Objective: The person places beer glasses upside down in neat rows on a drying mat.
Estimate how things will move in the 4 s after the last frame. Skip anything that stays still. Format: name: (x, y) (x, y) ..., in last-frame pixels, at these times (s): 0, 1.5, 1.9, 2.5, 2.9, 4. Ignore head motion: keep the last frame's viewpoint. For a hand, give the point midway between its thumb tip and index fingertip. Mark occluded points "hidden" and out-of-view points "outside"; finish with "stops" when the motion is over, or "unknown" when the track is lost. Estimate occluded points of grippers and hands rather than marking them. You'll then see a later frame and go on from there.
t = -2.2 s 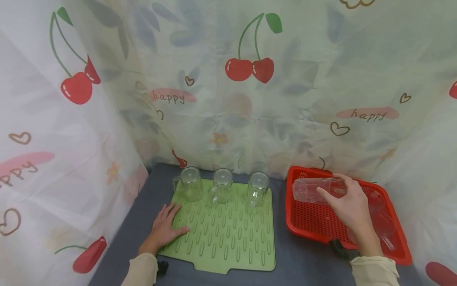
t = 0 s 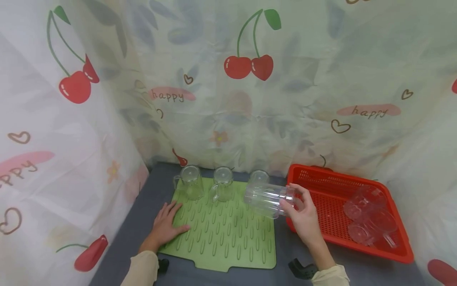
clear glass beer mug: (270, 199) (236, 216) (232, 219) (229, 221) (226, 221) (221, 224)
right hand: (284, 192) (248, 208) (244, 212) (240, 212) (239, 213) (235, 214)

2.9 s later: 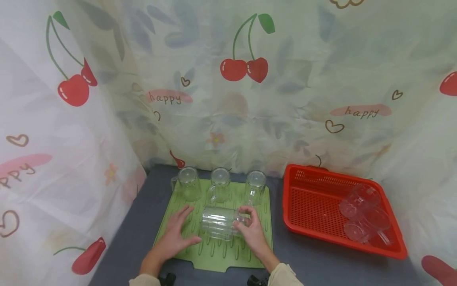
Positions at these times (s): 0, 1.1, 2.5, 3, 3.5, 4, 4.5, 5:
clear glass beer mug: (224, 222) (219, 224) (210, 223) (204, 221) (189, 217) (186, 215) stops
left hand: (198, 218) (210, 211) (206, 206) (202, 205) (194, 203) stops
right hand: (236, 213) (232, 214) (224, 222) (225, 222) (235, 219) (247, 217) (258, 214) (265, 210)

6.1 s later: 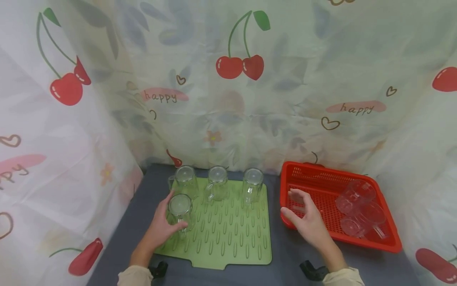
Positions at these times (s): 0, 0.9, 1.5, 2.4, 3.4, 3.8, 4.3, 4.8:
left hand: (182, 204) (180, 222) (181, 228) (181, 230) unknown
right hand: (284, 197) (307, 188) (319, 184) (340, 183) (345, 191) (346, 198) (351, 203) (351, 201)

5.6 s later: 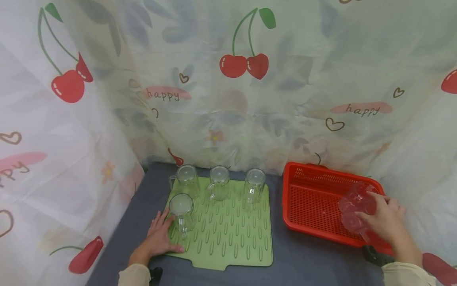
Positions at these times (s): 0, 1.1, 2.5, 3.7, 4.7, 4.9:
clear glass beer mug: (362, 217) (345, 202) (309, 203) (277, 211) (244, 218) (242, 217)
right hand: (357, 202) (348, 190) (318, 191) (292, 195) (263, 200) (261, 200)

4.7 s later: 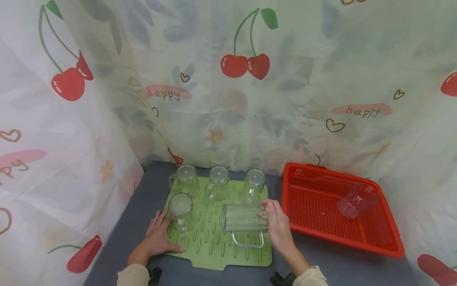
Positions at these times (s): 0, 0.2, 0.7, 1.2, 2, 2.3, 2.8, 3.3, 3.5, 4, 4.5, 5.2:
clear glass beer mug: (244, 218) (242, 217) (240, 217) (238, 217) (234, 218) (231, 218) (231, 219) (228, 219) (227, 218) (222, 214) (215, 213) (216, 216)
right hand: (263, 201) (261, 201) (259, 202) (257, 203) (252, 204) (249, 204) (246, 204) (240, 209) (239, 210) (243, 210) (251, 209) (268, 206)

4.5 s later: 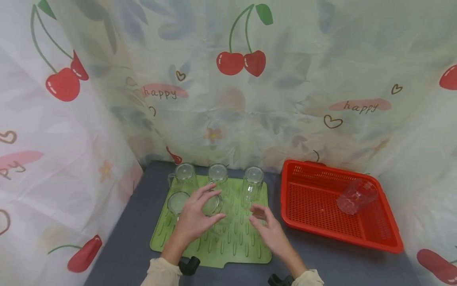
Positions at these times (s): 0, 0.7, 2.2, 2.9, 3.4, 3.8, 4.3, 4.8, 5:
left hand: (223, 201) (225, 206) (227, 206) (223, 199) (208, 193) (193, 194) (183, 201) (178, 206) (178, 209)
right hand: (250, 207) (266, 204) (284, 195) (294, 189) (304, 185) (312, 182) (320, 180) (330, 179) (334, 179)

